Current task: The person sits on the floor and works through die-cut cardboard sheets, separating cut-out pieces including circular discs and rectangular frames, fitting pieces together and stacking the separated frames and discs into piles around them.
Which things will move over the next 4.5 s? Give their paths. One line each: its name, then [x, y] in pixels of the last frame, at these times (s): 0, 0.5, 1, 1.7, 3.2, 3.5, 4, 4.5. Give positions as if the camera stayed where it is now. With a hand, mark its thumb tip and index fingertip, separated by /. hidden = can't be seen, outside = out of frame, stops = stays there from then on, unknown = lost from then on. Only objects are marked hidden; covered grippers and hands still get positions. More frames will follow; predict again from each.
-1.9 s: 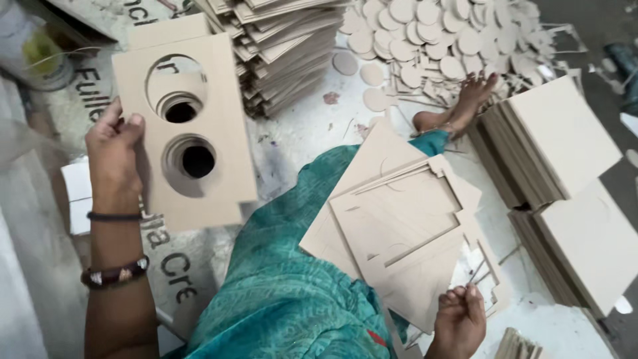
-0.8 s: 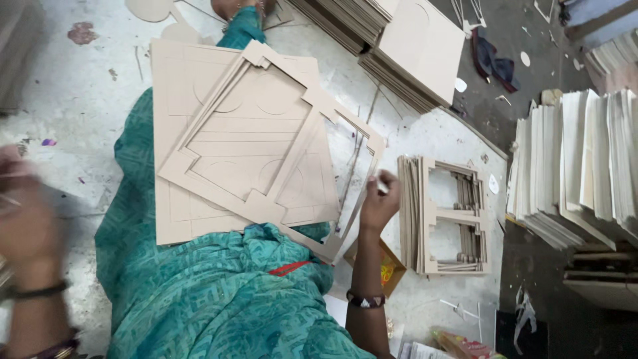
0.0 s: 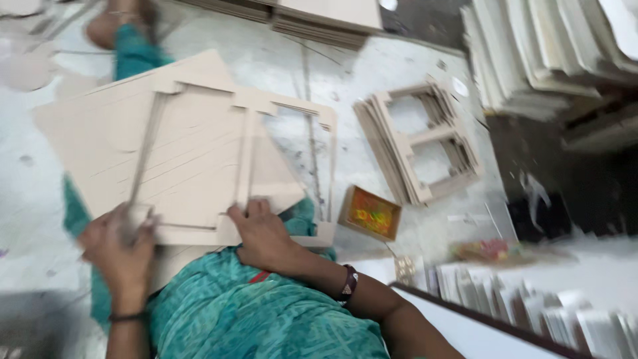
bundle of empty cardboard frames: [239, 165] [312, 144] [498, 109] [430, 132] [440, 147] stops
bundle of die-cut cardboard sheets with outer frames: [174, 160] [174, 160] [174, 160] [174, 160] [170, 169] [160, 150] [152, 122] [192, 139]
left hand: [148, 223]/[124, 210] [126, 241]/[98, 230] [121, 251]/[105, 255] [141, 239]/[107, 237] [121, 239]/[81, 231] [98, 235]/[52, 227] [62, 197]/[26, 182] [65, 188]/outside
right hand: [246, 249]/[233, 212] [305, 219]/[306, 173] [451, 152]/[484, 126] [394, 147]/[409, 139] [275, 159]/[281, 163] [280, 146]/[279, 153] [289, 107]/[282, 102] [376, 69]/[356, 49]

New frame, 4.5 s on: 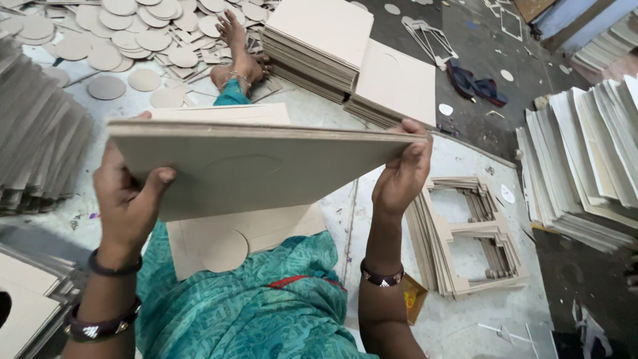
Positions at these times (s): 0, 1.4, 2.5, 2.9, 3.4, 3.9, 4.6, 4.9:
bundle of die-cut cardboard sheets with outer frames: [264, 165] [260, 325] [233, 229] [236, 230] [242, 197] [233, 200] [222, 222] [241, 206]
left hand: [174, 170]/[148, 126] outside/[189, 335] [283, 192]/[296, 178] [321, 159]/[302, 162] [288, 109]/[285, 101] [209, 94]/[184, 94] [193, 87]/[173, 128] [186, 70]/[170, 115]
right hand: [418, 152]/[405, 135] [356, 208]/[382, 243] [377, 169]/[353, 182] [368, 146]/[349, 149] [288, 153]/[317, 128] [316, 152]/[348, 135] [210, 195]/[260, 182] [214, 186]/[261, 170]

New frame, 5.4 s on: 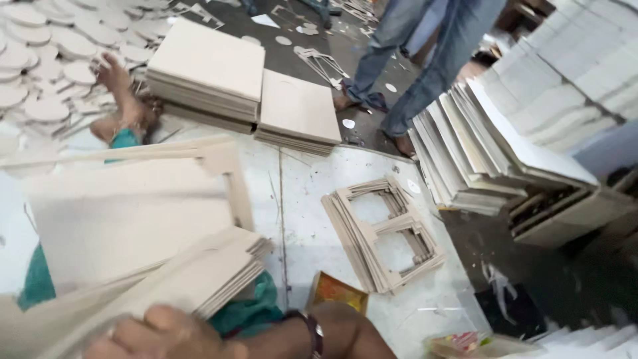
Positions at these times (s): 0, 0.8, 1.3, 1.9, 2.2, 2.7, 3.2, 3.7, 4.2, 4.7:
bundle of die-cut cardboard sheets with outer frames: [130, 204] [127, 240] [57, 259] stops
second bundle of two-hole cardboard panels: [174, 294] [172, 271] [185, 238] [176, 258] [169, 255] [84, 277] outside [13, 282] [199, 269] [191, 287]
first bunch of cardboard discs: hidden hidden hidden [160, 276] [142, 278] hidden hidden hidden hidden hidden
left hand: [70, 135]/[64, 166] [67, 240]/[31, 225] [136, 239]/[140, 213] [155, 249]/[162, 240] [141, 236]/[152, 231] [47, 309]/[67, 284] outside outside/[9, 306] [134, 307]/[125, 286] [125, 319]/[125, 306]
right hand: [102, 347]/[110, 332] [201, 282]/[176, 273] [224, 234]/[219, 219] [217, 231]/[216, 213] [179, 264]/[163, 261] [368, 236]/[402, 195] [163, 323]/[157, 273] [201, 286]/[195, 277] [216, 286]/[214, 272] [207, 290]/[209, 283]

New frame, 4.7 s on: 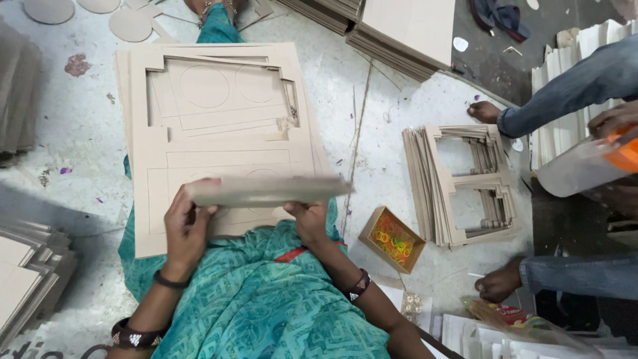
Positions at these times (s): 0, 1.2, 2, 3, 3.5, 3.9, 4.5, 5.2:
second bundle of two-hole cardboard panels: [267, 191] [248, 165] [251, 172] [274, 199] [249, 165] [246, 168] [237, 160] outside
second bunch of cardboard discs: hidden hidden [259, 217] [269, 245] [261, 204] [250, 201] [230, 137] hidden
left hand: [210, 203]/[211, 192] [234, 201]/[234, 181] [236, 205]/[244, 186] [238, 244]/[255, 214] [233, 197]/[243, 181] [228, 174]/[233, 176] [211, 166]/[211, 156] outside
right hand: [281, 199]/[283, 192] [284, 174]/[278, 170] [282, 188]/[273, 180] [301, 228]/[288, 213] [293, 186]/[301, 170] [246, 203]/[252, 182] [198, 111]/[196, 137] [282, 177]/[282, 174]

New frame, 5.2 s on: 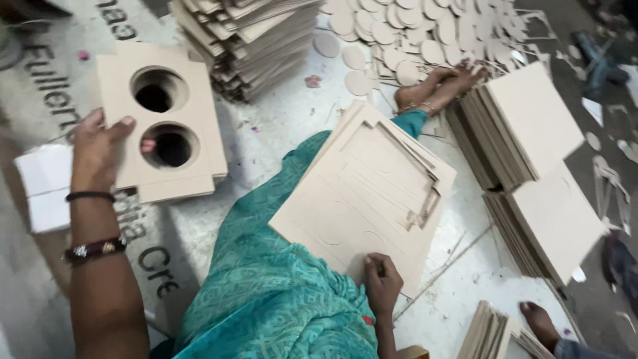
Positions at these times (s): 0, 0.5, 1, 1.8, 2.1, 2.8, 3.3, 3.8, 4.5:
bundle of die-cut cardboard sheets with outer frames: [364, 199] [364, 199] [364, 199] [373, 211] [414, 210] [434, 198] [400, 233] [409, 261] [388, 265]
second bundle of two-hole cardboard panels: [159, 120] [209, 169] stops
left hand: [132, 118]/[131, 108] [133, 125]/[129, 119] [270, 170]/[253, 142] [291, 205]/[288, 182] [304, 198]/[298, 181] [330, 165]/[325, 130] [338, 196]/[344, 177] [322, 235]/[331, 219] [307, 222]/[330, 214]
right hand: [369, 261]/[369, 258] [367, 262]/[368, 262] [409, 268]/[421, 263] [355, 243]/[379, 237] [396, 265]/[423, 255] [410, 207]/[419, 204] [411, 244]/[404, 226] [497, 280]/[474, 261] [462, 248]/[439, 233]

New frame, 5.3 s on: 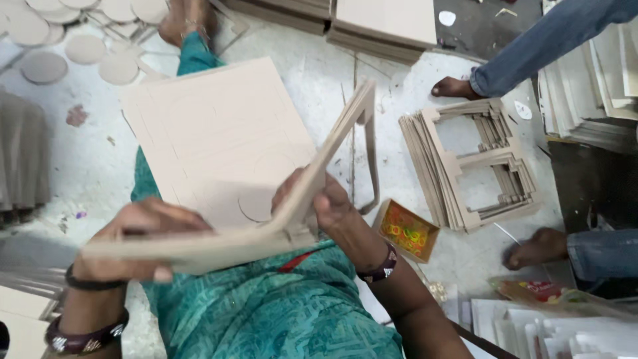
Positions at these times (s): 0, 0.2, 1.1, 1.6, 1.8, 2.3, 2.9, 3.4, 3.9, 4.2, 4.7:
bundle of die-cut cardboard sheets with outer frames: [279, 219] [274, 221] [256, 176] [260, 167] [257, 166] [269, 153] [265, 147] [261, 135] [292, 132] [272, 131] [258, 159]
bundle of notched cardboard panels with scored circles: hidden hidden hidden [233, 189] [226, 186] [241, 251] [264, 167] [275, 134] [249, 225] [293, 163] [276, 137]
left hand: [168, 281]/[194, 256] [161, 286]/[197, 251] [199, 220]/[223, 174] [207, 154]/[216, 131] [165, 117]/[171, 113] [165, 94]/[166, 97] [218, 202]/[232, 197] [196, 168]/[200, 162] [191, 171]/[196, 170] [189, 165]/[193, 168] [263, 205]/[247, 190]
right hand: [325, 202]/[290, 194] [320, 202]/[282, 193] [276, 131]/[260, 136] [234, 150]/[252, 113] [209, 148]/[237, 116] [248, 250]/[262, 235] [307, 114]/[317, 101] [328, 68]/[339, 54] [302, 231]/[298, 220] [379, 148]/[387, 141] [342, 111]/[350, 102]

